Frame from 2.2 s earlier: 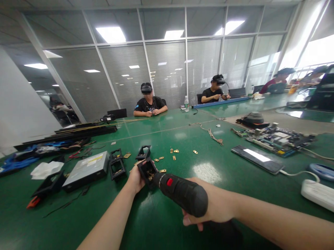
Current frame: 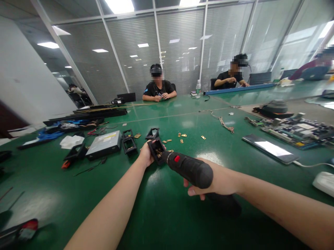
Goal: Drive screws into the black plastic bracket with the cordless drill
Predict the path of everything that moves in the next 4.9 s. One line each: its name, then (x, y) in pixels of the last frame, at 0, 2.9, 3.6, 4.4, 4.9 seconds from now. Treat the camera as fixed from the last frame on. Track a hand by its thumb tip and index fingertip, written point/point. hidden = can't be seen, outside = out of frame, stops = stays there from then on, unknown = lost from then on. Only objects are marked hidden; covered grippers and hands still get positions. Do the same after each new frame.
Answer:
left hand: (156, 141)/(162, 142) (130, 122)/(125, 98) (154, 138)/(161, 142) stops
right hand: (188, 200)/(181, 175) (188, 198)/(186, 183) (190, 197)/(182, 179) (183, 197)/(184, 181) (190, 206)/(177, 177)

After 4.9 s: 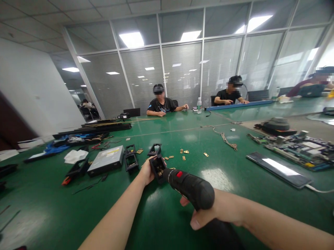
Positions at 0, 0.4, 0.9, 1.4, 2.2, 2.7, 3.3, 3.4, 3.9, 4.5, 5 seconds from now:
right hand: (195, 238)/(181, 200) (193, 237)/(185, 210) (192, 230)/(192, 215) (191, 235)/(190, 215) (189, 234)/(193, 217) (189, 233)/(192, 216) (190, 231)/(190, 211) (190, 231)/(191, 212) (191, 232)/(191, 213) (191, 231)/(189, 210) (192, 231)/(190, 210)

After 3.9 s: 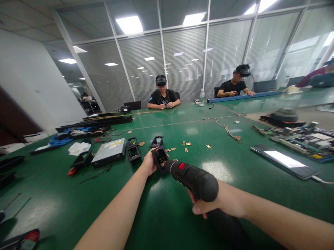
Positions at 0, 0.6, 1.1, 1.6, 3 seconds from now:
right hand: (194, 219)/(194, 202) (194, 218)/(191, 199) (195, 218)/(193, 199) (195, 218)/(188, 194) (192, 223)/(194, 203)

